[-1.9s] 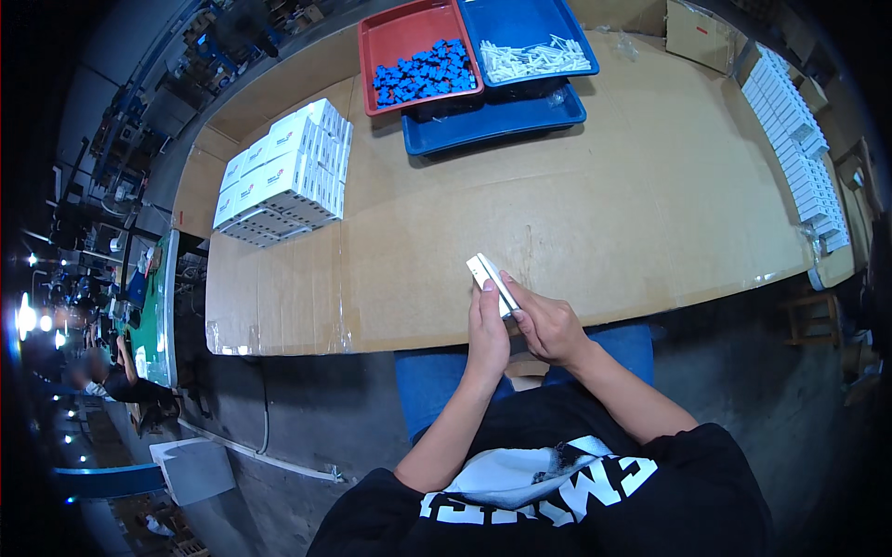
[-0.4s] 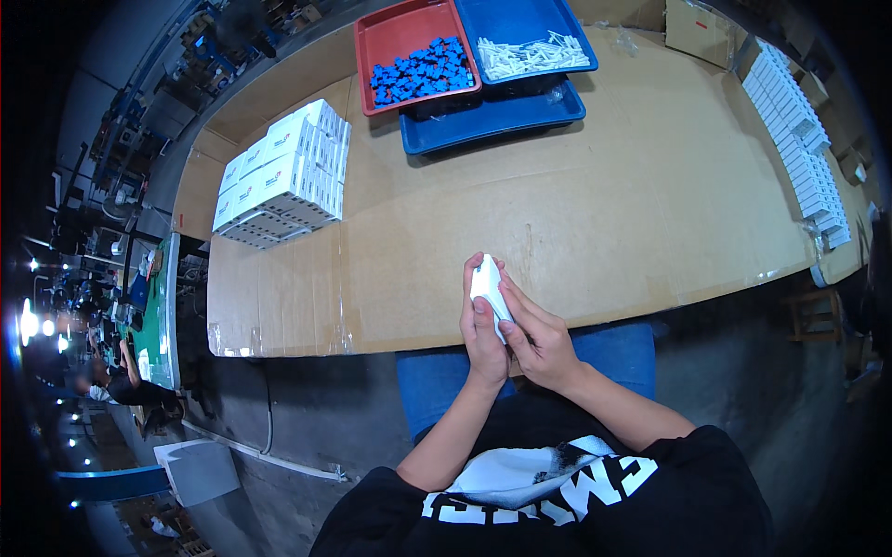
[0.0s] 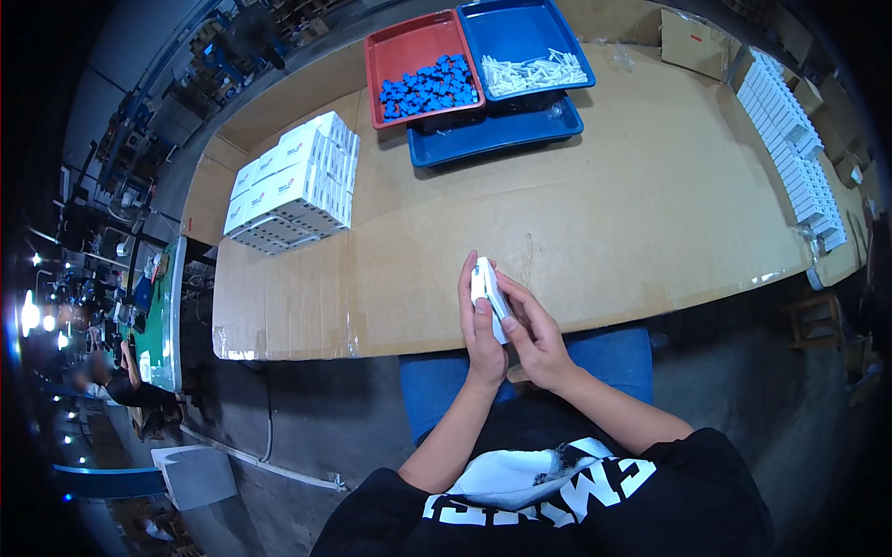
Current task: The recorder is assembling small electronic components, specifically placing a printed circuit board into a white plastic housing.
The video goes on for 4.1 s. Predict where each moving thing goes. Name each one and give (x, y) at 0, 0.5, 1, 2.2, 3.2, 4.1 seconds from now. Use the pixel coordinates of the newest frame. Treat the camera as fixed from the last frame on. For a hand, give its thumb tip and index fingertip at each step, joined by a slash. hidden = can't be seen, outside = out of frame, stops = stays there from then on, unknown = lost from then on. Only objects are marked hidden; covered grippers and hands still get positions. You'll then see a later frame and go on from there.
white square switch base: (485, 295) (497, 306) (486, 335) (522, 349) (528, 311) (525, 289)
white square cover plate: (495, 292) (506, 303) (496, 331) (532, 348) (533, 311) (534, 286)
left hand: (479, 299)/(474, 259) (521, 340)/(474, 266) (484, 373)/(479, 294) (490, 313)/(541, 303) (504, 282)/(542, 286) (531, 298)/(508, 263)
right hand: (504, 320)/(501, 282) (507, 317)/(504, 284) (495, 350)/(495, 302) (517, 388)/(521, 321) (521, 344)/(524, 285) (569, 275)/(531, 260)

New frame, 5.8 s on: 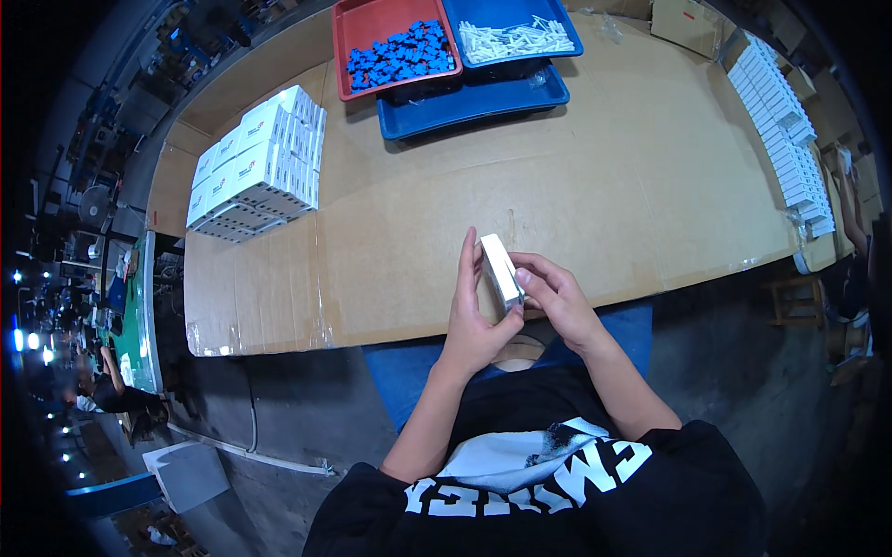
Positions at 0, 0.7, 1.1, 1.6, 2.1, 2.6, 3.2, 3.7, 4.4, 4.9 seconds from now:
white square switch base: (498, 274) (475, 283) (471, 285) (478, 287) (476, 300) (481, 287) (508, 299) (506, 313) (495, 283) (457, 210)
white square cover plate: (509, 269) (488, 281) (481, 282) (486, 283) (485, 295) (492, 284) (512, 296) (507, 307) (492, 221) (516, 175)
left hand: (520, 305)/(467, 231) (470, 284)/(462, 239) (468, 297)/(456, 242) (502, 304)/(457, 242) (476, 322)/(465, 264) (492, 328)/(447, 243) (480, 270)/(521, 269) (482, 287)/(518, 284) (466, 265)/(507, 264) (458, 247)/(441, 197)
right hand: (516, 276)/(505, 260) (496, 307)/(494, 268) (492, 312)/(486, 272) (494, 288)/(485, 269) (489, 305)/(482, 273) (499, 284)/(485, 261) (503, 333)/(500, 271) (502, 342)/(498, 284) (520, 266)/(503, 231) (535, 224)/(538, 211)

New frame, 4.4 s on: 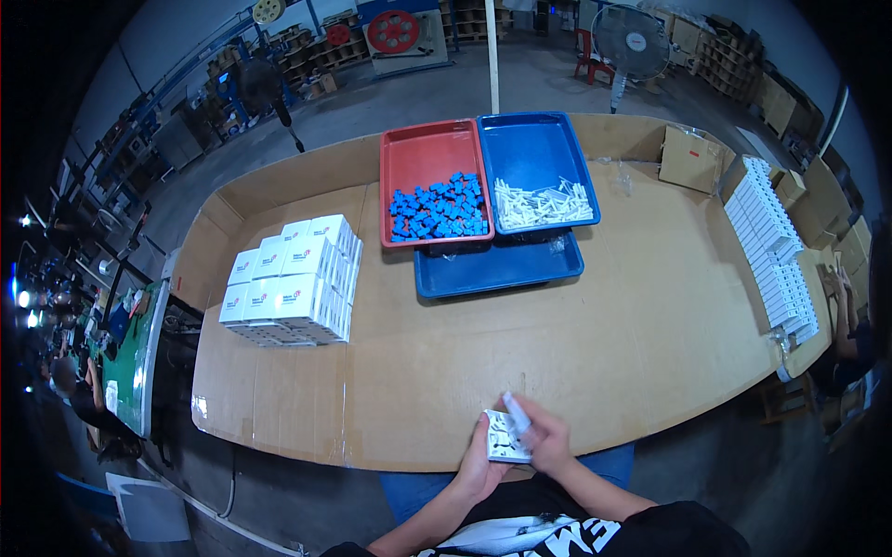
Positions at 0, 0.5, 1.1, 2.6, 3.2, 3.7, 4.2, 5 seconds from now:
white square switch base: (506, 439) (484, 371) (493, 356) (483, 343) stops
white square cover plate: (517, 412) (539, 359) (543, 352) (517, 337) stops
small clear plastic bag: hidden hidden hidden hidden (517, 318) (478, 347) (469, 340) (505, 337)
left hand: (479, 415)/(513, 414) (473, 399)/(463, 354) (494, 403)/(469, 356) (495, 399)/(471, 357) (494, 356)/(489, 340) (457, 342)/(471, 352) (442, 341)/(460, 345) (491, 350)/(498, 347)
right hand: (527, 425)/(514, 392) (540, 384)/(545, 374) (536, 391)/(539, 378) (534, 267)/(556, 268) (537, 313)/(533, 316) (508, 337)/(509, 316) (515, 323)/(499, 317) (524, 316)/(505, 318)

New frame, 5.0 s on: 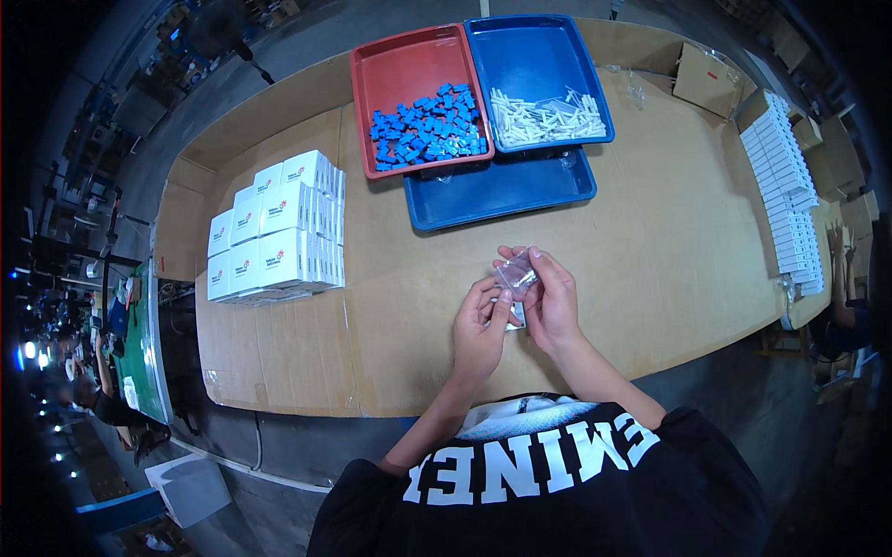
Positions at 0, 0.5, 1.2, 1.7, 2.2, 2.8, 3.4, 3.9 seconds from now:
small clear plastic bag: (516, 274) (489, 287) (485, 283) (489, 293) (496, 300) (499, 309) (512, 322) (520, 312)
left hand: (501, 289)/(508, 284) (489, 289)/(489, 287) (497, 294)/(494, 290) (489, 291)/(491, 294) (481, 291)/(490, 288) (510, 321)/(501, 291) (519, 329)/(521, 315) (519, 321)/(532, 318)
right hand: (537, 252)/(514, 252) (529, 258)/(534, 239) (502, 290)/(497, 285) (507, 288)/(502, 281) (504, 298)/(493, 292) (505, 301)/(497, 302) (509, 314)/(503, 333) (529, 292)/(524, 312)

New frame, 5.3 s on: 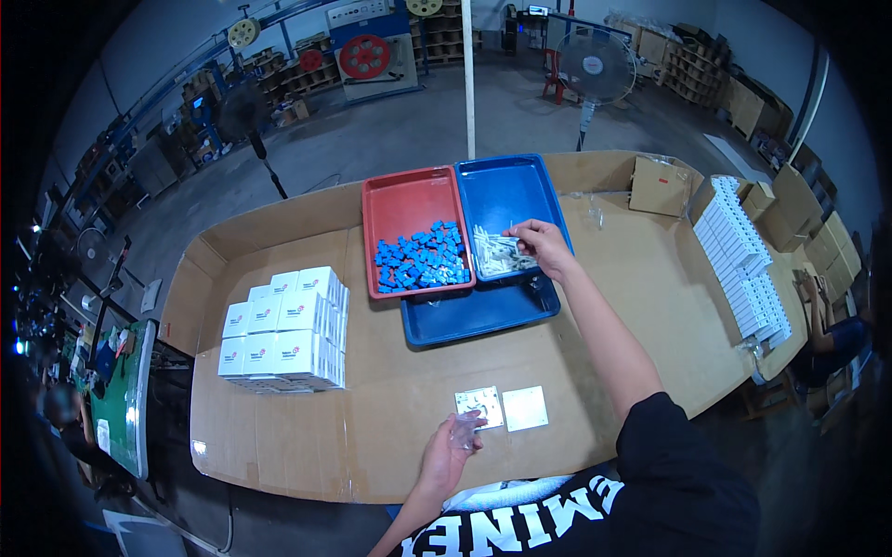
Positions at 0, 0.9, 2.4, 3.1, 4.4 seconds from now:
small clear plastic bag: (464, 432) (475, 411) (465, 414) (472, 427) (481, 423)
left hand: (451, 416)/(475, 413) (462, 398)/(488, 396) (447, 398)/(481, 395) (460, 413)/(488, 410) (467, 408)/(494, 407)
right hand: (514, 231)/(510, 232) (485, 394)/(483, 389) (487, 336)/(486, 352) (509, 236)/(508, 232) (504, 391)/(500, 386)

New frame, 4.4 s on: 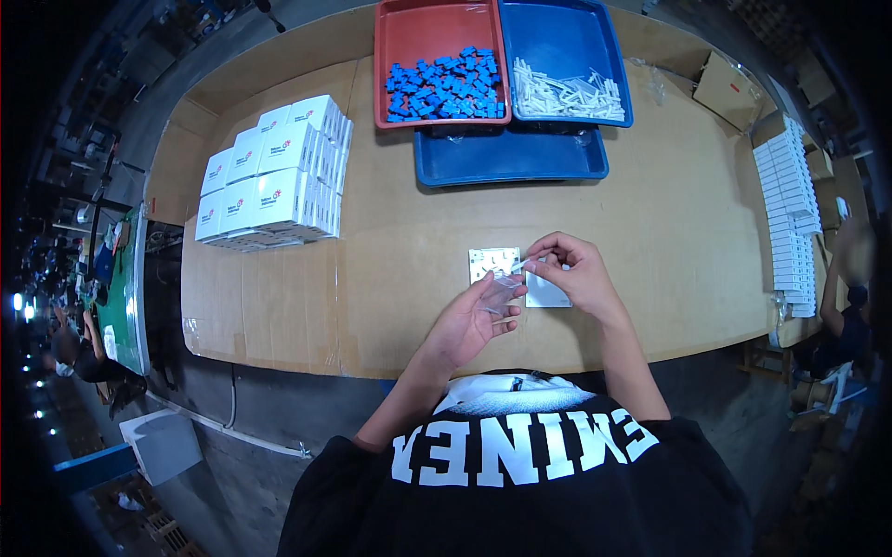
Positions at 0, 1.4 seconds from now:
white plastic wall plug: (523, 265) (506, 303)
right hand: (532, 262)/(527, 255) (505, 287)/(501, 294)

